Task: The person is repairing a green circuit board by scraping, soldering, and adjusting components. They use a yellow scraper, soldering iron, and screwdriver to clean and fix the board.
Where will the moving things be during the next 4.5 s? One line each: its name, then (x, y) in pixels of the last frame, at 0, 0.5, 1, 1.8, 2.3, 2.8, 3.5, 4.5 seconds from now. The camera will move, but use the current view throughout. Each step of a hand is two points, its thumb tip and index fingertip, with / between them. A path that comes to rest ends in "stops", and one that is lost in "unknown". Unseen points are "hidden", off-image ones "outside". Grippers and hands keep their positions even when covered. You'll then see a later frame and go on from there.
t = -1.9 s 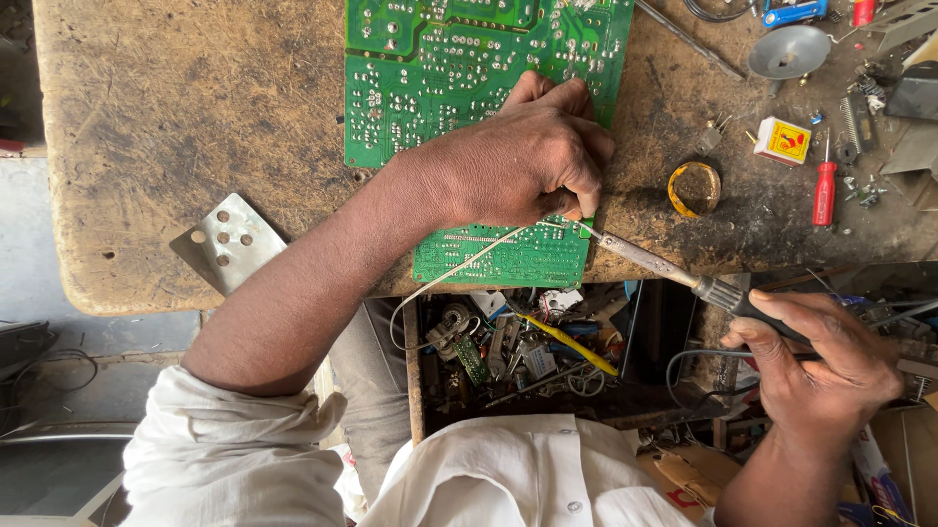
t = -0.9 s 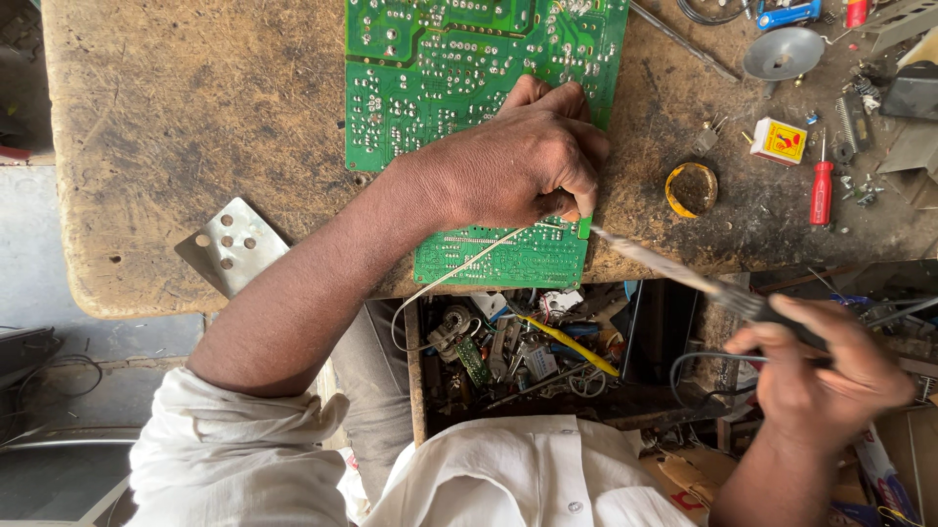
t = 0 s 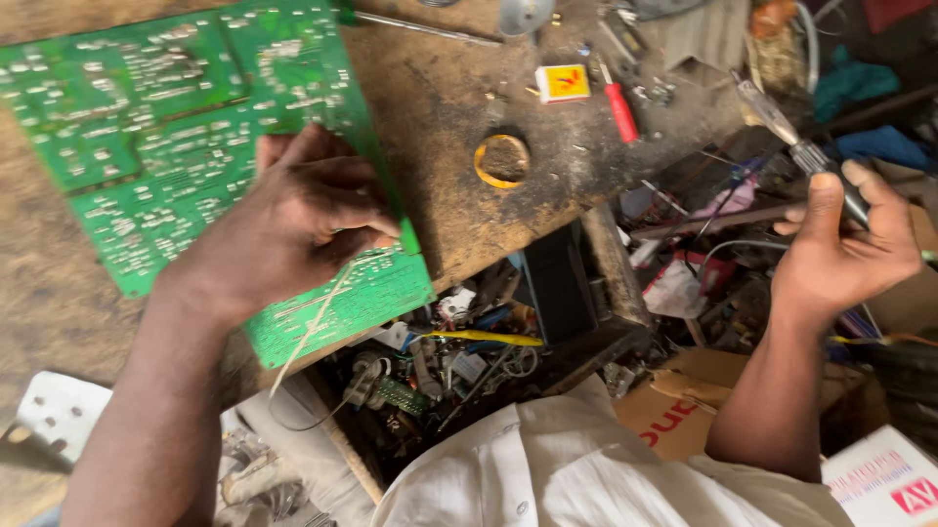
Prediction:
soldering iron with black handle: (809, 158) (737, 85) (725, 106) (704, 116) stops
left hand: (372, 254)/(393, 238) (420, 231)/(427, 221) (399, 192)/(424, 171) (408, 213)/(429, 182) (379, 184)/(403, 119) (390, 197)/(406, 128) stops
right hand: (828, 180)/(853, 167) (751, 159)/(753, 184) (727, 148)/(738, 147) (586, 261)/(602, 242) (424, 215)/(430, 187) (421, 210)/(433, 206) (413, 205)/(433, 199) (412, 204)/(430, 211)

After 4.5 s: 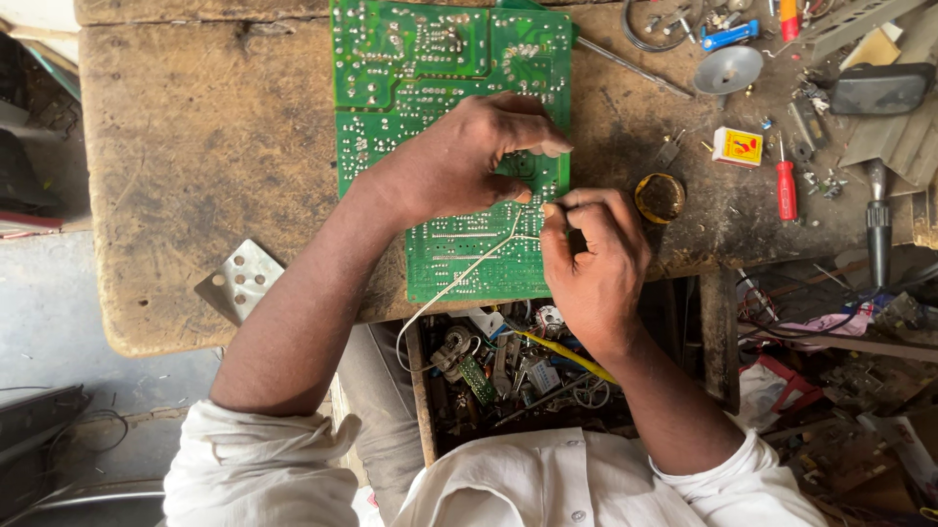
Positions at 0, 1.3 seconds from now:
right hand: (551, 211)/(565, 221) (800, 262)/(825, 242)

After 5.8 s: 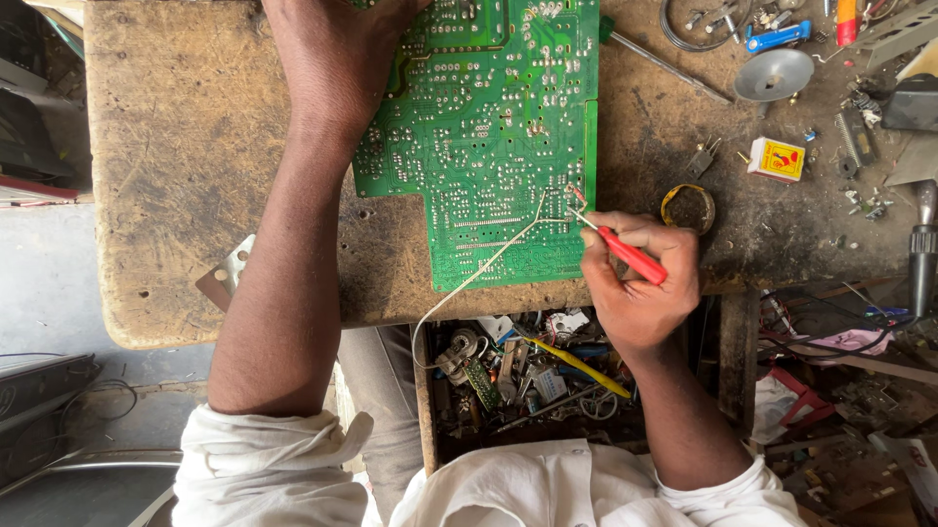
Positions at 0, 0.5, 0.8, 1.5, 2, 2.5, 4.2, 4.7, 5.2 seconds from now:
small red screwdriver: (626, 252) (672, 245) (653, 257) (617, 256) (618, 254) (615, 255) (617, 241) (627, 246) (630, 248)
right hand: (592, 233)/(631, 234) (643, 227)/(686, 229) (625, 232)/(666, 239) (588, 225)/(624, 235) (585, 225)/(618, 236) (580, 226)/(618, 236) (589, 231)/(615, 224) (595, 233)/(623, 228) (601, 233)/(628, 233)

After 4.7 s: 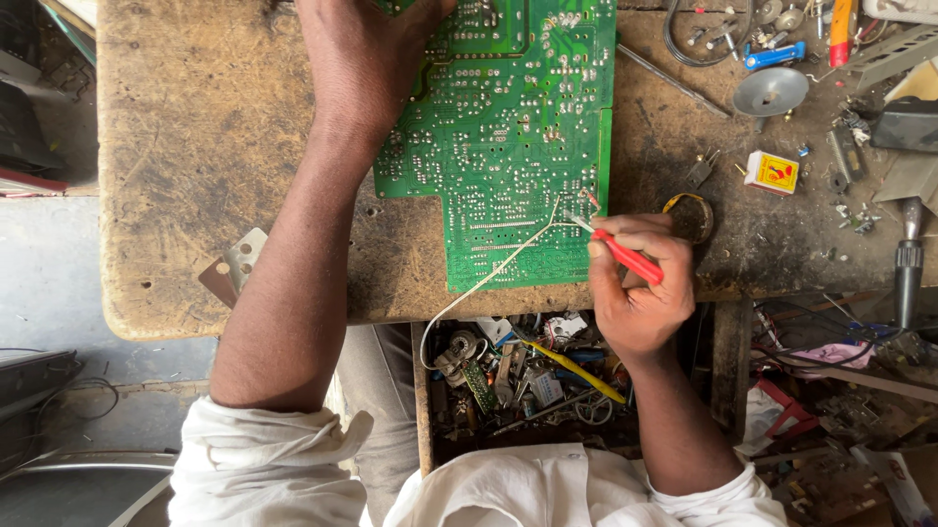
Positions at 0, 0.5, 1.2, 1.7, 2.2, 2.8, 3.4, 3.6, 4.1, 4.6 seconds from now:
small red screwdriver: (624, 253) (628, 256) (664, 242) (769, 211) stops
small capacitor: hidden hidden hidden hidden hidden hidden hidden hidden (677, 225) (621, 228)
right hand: (595, 239)/(623, 234) (601, 239)/(628, 239) (650, 230)/(667, 222) (767, 209)/(789, 197) (728, 205)/(744, 198) (726, 50)/(731, 30) (711, 47)/(691, 34) (710, 48)/(696, 30) (683, 231)/(686, 212) (634, 243)/(632, 223)

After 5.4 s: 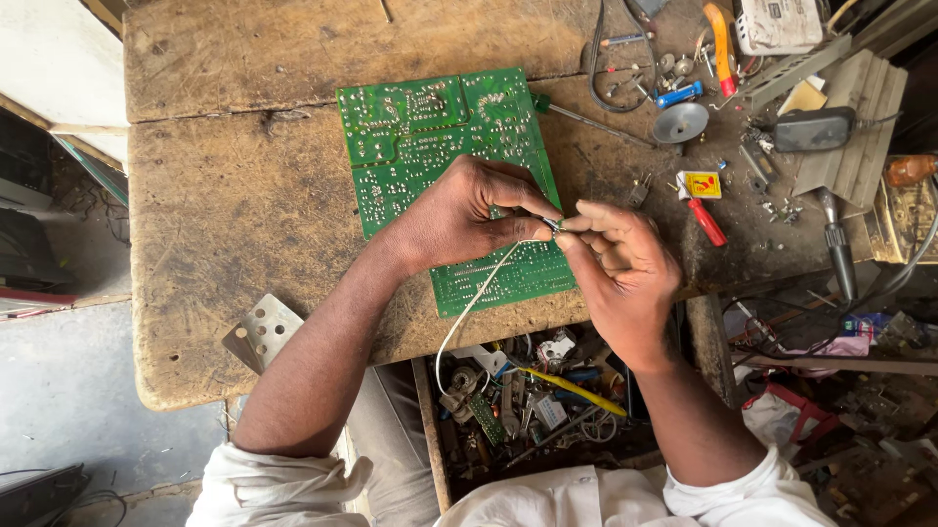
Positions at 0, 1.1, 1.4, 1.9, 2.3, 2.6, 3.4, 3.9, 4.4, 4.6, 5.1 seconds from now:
round yellow flux tin: hidden (642, 227) (604, 213) (582, 212) (576, 214) (576, 215) (606, 205) (659, 217) stops
small capacitor: (553, 224) (537, 200) (549, 213) (560, 231) (560, 233) (561, 232) (558, 207) (505, 162) (518, 191) (523, 196) (522, 220)
left hand: (546, 239)/(563, 221) (534, 213)/(542, 199) (545, 229)/(552, 211) (551, 244)/(565, 222) (550, 247)/(567, 230) (552, 247)/(563, 227) (548, 220)/(551, 206) (508, 168)/(507, 157) (513, 200)/(519, 187) (519, 207)/(521, 192) (520, 233)/(523, 220)
right hand: (568, 241)/(583, 207) (626, 255)/(660, 204) (588, 243)/(627, 180) (568, 242)/(598, 179) (563, 244)/(592, 182) (560, 243)/(588, 187) (591, 231)/(632, 185) (593, 251)/(623, 218) (549, 299)/(558, 265) (561, 301)/(567, 264) (562, 302)/(572, 265)

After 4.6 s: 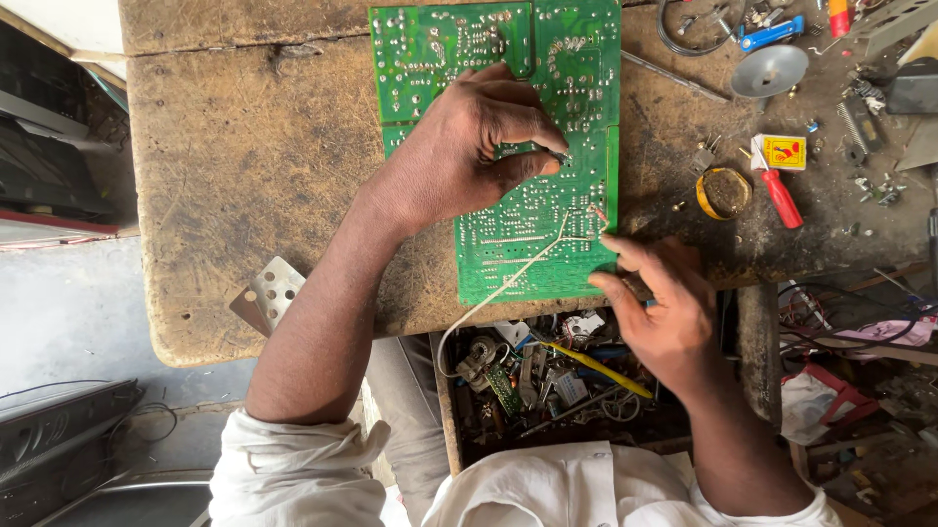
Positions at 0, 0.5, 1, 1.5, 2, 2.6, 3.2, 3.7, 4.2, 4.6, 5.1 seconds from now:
soldering iron with black handle: (934, 227) (934, 227) (934, 227) (934, 227) (934, 227) (934, 227) (934, 227) (934, 227) (934, 227) (934, 227) outside
small capacitor: (563, 158) (558, 185) (562, 198) (563, 199) (564, 196) (565, 194) (566, 194) (565, 193) (550, 194) (563, 189) (588, 183)
left hand: (556, 170)/(561, 153) (556, 199)/(560, 185) (555, 212)/(562, 199) (558, 214)/(562, 201) (557, 207)/(565, 195) (553, 205)/(561, 196) (551, 206)/(562, 195) (554, 203)/(568, 191) (538, 199)/(547, 195) (549, 193)/(553, 191) (580, 197)/(583, 188)
right hand: (593, 275)/(605, 237) (594, 276)/(610, 238) (592, 278)/(607, 239) (591, 276)/(607, 239) (592, 275)/(608, 237) (591, 275)/(607, 237) (592, 274)/(607, 236) (596, 273)/(618, 231) (762, 263)/(817, 244) (904, 293)/outside outside

